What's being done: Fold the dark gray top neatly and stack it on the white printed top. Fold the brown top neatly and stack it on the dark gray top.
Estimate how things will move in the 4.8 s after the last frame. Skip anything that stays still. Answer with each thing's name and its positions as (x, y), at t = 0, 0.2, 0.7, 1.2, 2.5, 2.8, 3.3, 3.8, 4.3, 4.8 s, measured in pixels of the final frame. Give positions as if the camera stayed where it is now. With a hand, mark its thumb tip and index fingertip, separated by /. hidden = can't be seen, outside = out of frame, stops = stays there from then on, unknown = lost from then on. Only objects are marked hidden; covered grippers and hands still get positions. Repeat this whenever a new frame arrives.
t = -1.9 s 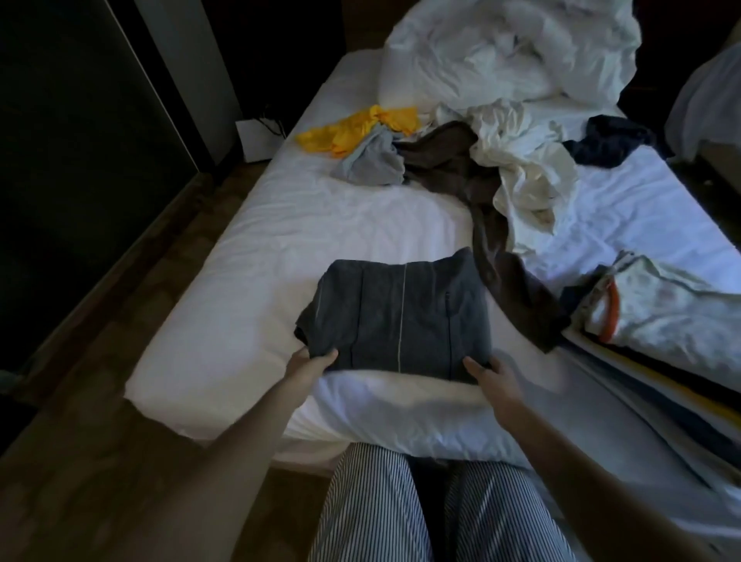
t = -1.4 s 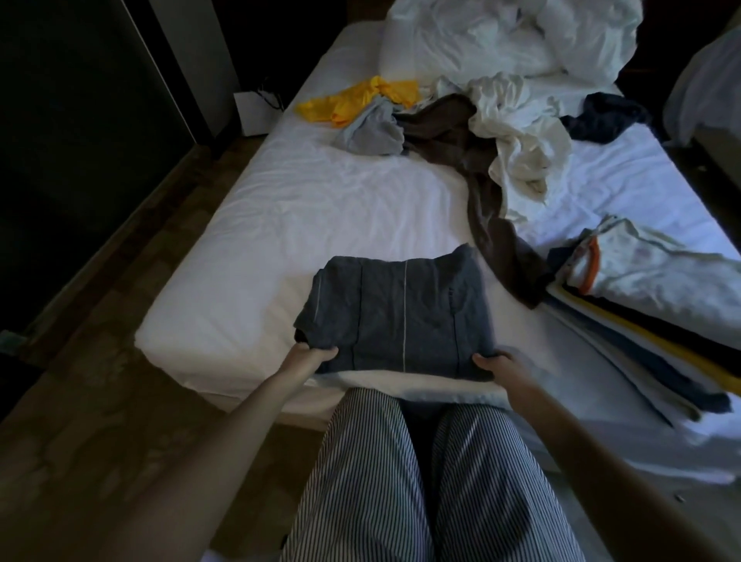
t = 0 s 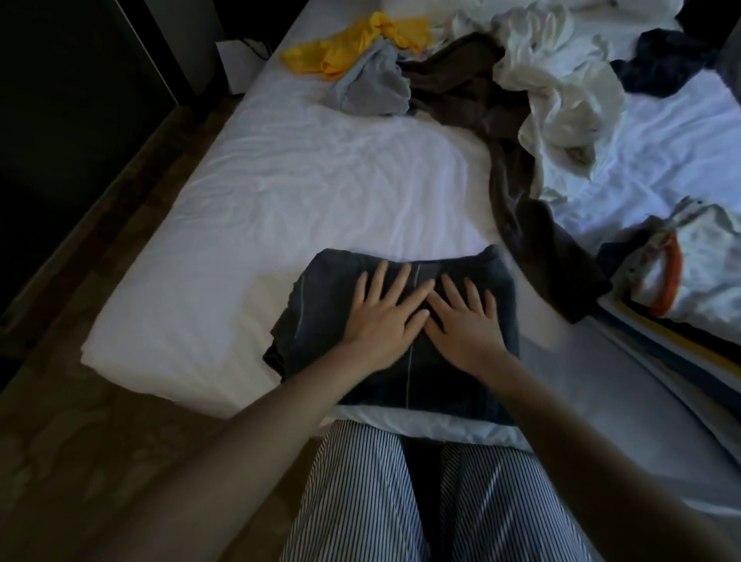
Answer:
dark gray top: (403, 336) (403, 333) (405, 334) (408, 333) outside outside outside outside outside outside
brown long-sleeved top: (472, 95) (472, 95) (472, 95) (472, 95) (472, 95) (472, 95) (472, 95) (472, 95) (472, 87) (484, 123)
left hand: (425, 309)/(427, 275) (394, 295)/(386, 263) (340, 276)/(322, 261) (344, 315)/(321, 314) (706, 241)/(658, 241) outside/(739, 148) outside (702, 217)/(695, 213) (530, 241)/(514, 224) (437, 227)/(454, 226)
right hand: (421, 310)/(423, 279) (431, 306)/(433, 277) (496, 290)/(531, 267) (469, 314)/(480, 322) outside outside outside outside (689, 271)/(642, 263) (530, 291)/(513, 287)

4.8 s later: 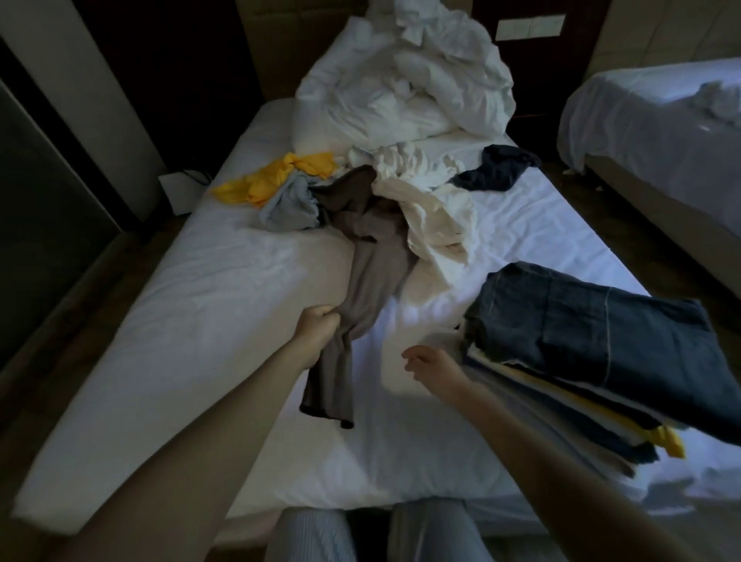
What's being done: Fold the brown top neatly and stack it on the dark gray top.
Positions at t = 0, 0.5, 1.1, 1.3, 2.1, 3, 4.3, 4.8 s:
brown long-sleeved top: (370, 232) (347, 267) (368, 335) (367, 340) (372, 347) (357, 379) (340, 292) (326, 166)
left hand: (335, 322)/(347, 320) (278, 443)/(300, 439) (360, 395)/(340, 388) (323, 424)/(325, 436) (352, 315)/(334, 286) (353, 334)/(346, 347) (211, 267)/(211, 268) (114, 29)/(128, 41)
right hand: (411, 359)/(402, 357) (332, 355)/(320, 360) (388, 527)/(384, 533) (393, 461)/(395, 471) (409, 393)/(403, 385) (389, 405)/(395, 401) (412, 217)/(420, 220) outside

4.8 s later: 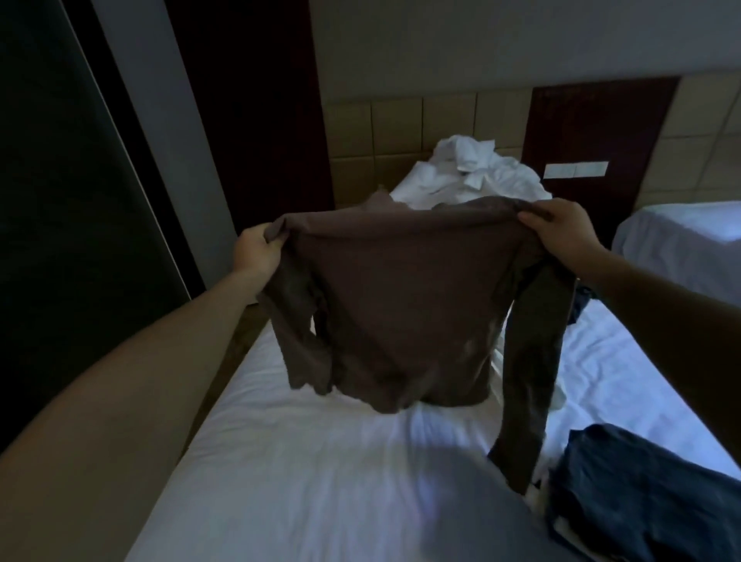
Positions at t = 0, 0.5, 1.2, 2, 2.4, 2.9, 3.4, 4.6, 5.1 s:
brown long-sleeved top: (405, 301) (397, 487) (397, 529) (403, 504) (422, 508) (430, 509) (428, 509) (404, 519) (424, 522)
left hand: (285, 228)/(291, 234) (273, 544)/outside outside (245, 478)/(255, 479) (391, 481)/(380, 438) (360, 466)/(363, 470) (429, 434)/(427, 429) outside (467, 493)/(468, 491)
right hand: (519, 212)/(517, 212) (511, 548)/(499, 544) outside outside outside (391, 529)/(393, 531) (407, 544)/(400, 543) outside outside

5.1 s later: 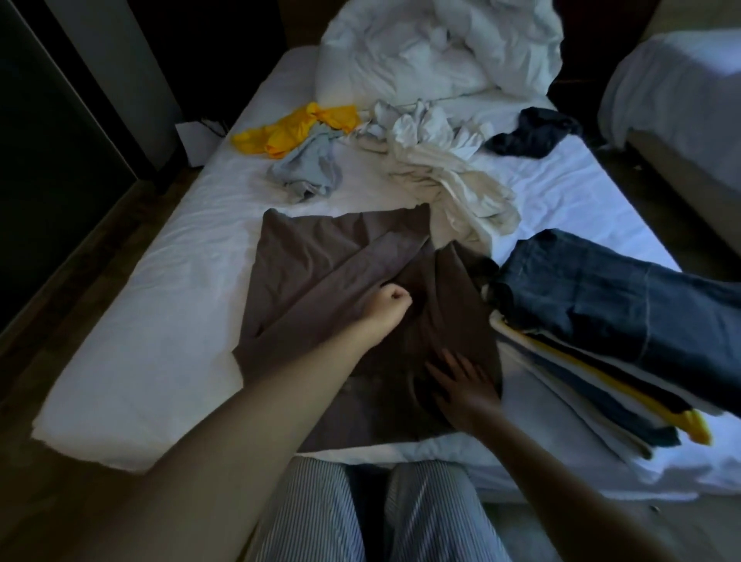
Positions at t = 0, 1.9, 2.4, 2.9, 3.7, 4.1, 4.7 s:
brown long-sleeved top: (365, 324) hidden hidden (350, 326) (351, 330) (350, 338) (331, 379)

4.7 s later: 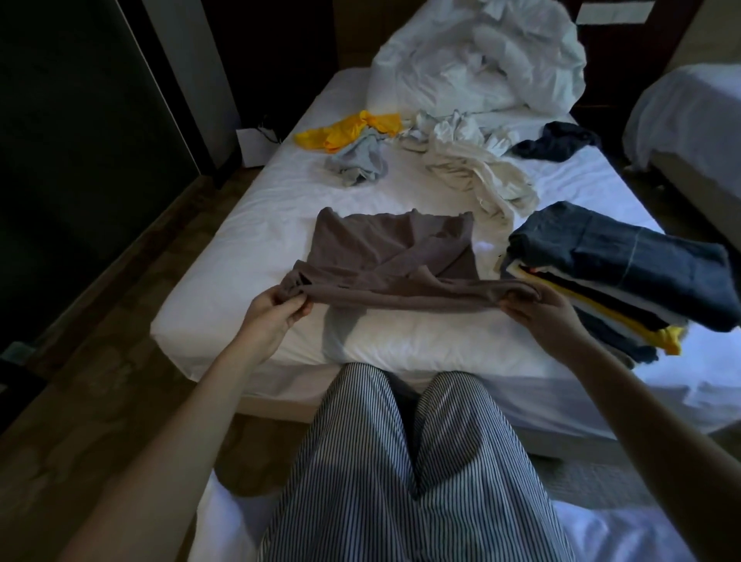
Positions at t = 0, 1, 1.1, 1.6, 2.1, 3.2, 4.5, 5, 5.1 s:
brown long-sleeved top: (396, 267) (398, 245) (398, 258) (395, 275) (404, 265) (403, 275) (395, 297) (394, 291) (394, 290)
left hand: (302, 297)/(308, 287) (316, 190)/(312, 198) (319, 184)/(306, 188) (383, 260)/(381, 243) (407, 235)/(404, 211) (400, 244)/(384, 246) (345, 321)/(334, 330) (346, 280)/(336, 282) (340, 278)/(332, 279)
right hand: (495, 304)/(497, 290) (486, 188)/(482, 196) (478, 190)/(484, 195) (417, 262)/(421, 248) (395, 285)/(399, 314) (385, 297)/(384, 313) (456, 310)/(450, 328) (437, 262)/(436, 274) (439, 268)/(442, 278)

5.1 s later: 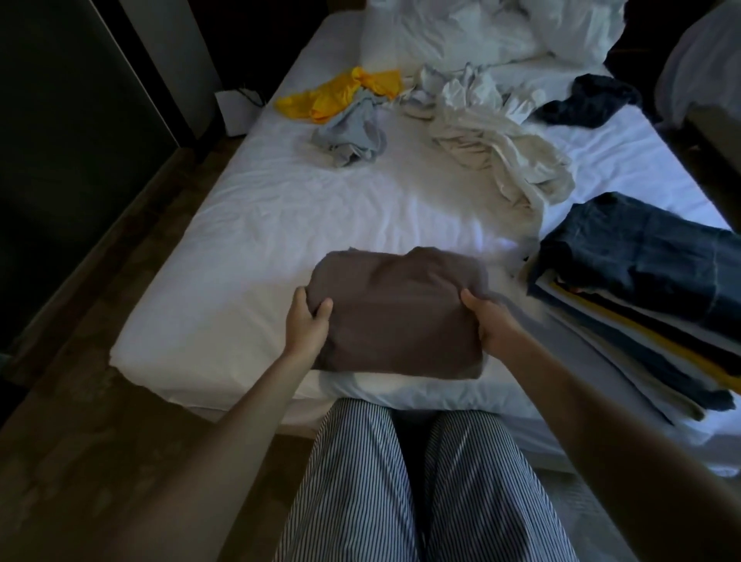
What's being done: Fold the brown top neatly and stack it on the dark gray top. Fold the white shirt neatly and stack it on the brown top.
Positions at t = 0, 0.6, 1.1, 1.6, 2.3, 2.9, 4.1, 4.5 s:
brown long-sleeved top: (397, 313) (395, 337) (403, 344) (396, 332) (572, 214) (628, 274) (645, 290) (684, 312)
left hand: (329, 300)/(320, 300) (409, 307)/(404, 278) (369, 294)/(353, 273) (349, 316)/(334, 320) (543, 162)/(534, 172) (622, 219)/(578, 203) (613, 201)/(606, 196) (530, 186)/(509, 195)
right hand: (454, 287)/(457, 295) (406, 310)/(408, 281) (460, 297)/(479, 285) (447, 308)/(449, 321) outside/(718, 207) outside (672, 199)/(659, 177) (556, 177)/(549, 175)

